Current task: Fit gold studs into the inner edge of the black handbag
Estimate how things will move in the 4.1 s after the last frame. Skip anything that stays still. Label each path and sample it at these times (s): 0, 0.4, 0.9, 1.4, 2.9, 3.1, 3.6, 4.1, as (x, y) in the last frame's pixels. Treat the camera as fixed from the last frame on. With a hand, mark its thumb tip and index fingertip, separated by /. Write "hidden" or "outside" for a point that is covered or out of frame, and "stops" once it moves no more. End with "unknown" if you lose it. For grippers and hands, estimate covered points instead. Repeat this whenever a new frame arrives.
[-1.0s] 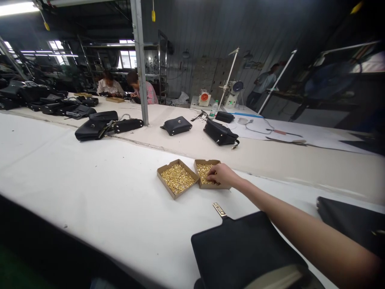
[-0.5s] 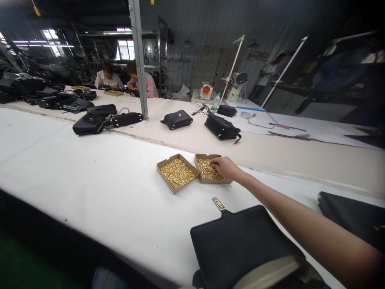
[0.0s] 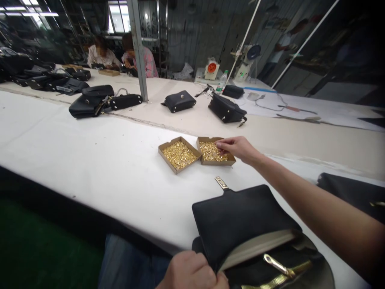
small gold stud: (217, 146) (238, 201) (227, 274) hidden (224, 267) (224, 269) (224, 274) hidden
black handbag with open flap and beige lining: (254, 241) (252, 245) (251, 234) (248, 237) stops
left hand: (224, 282)/(227, 281) (217, 283)/(225, 281) (218, 283)/(227, 281) (216, 286)/(226, 280) (212, 273)/(224, 274) (212, 275)/(224, 276) (212, 276)/(222, 277) (212, 280)/(221, 283)
right hand: (215, 142)/(216, 145) (242, 201)/(239, 194) (237, 269)/(238, 282) (238, 275)/outside (231, 260)/(236, 279) (231, 262)/(235, 280) (233, 266)/(231, 284) (238, 272)/(230, 288)

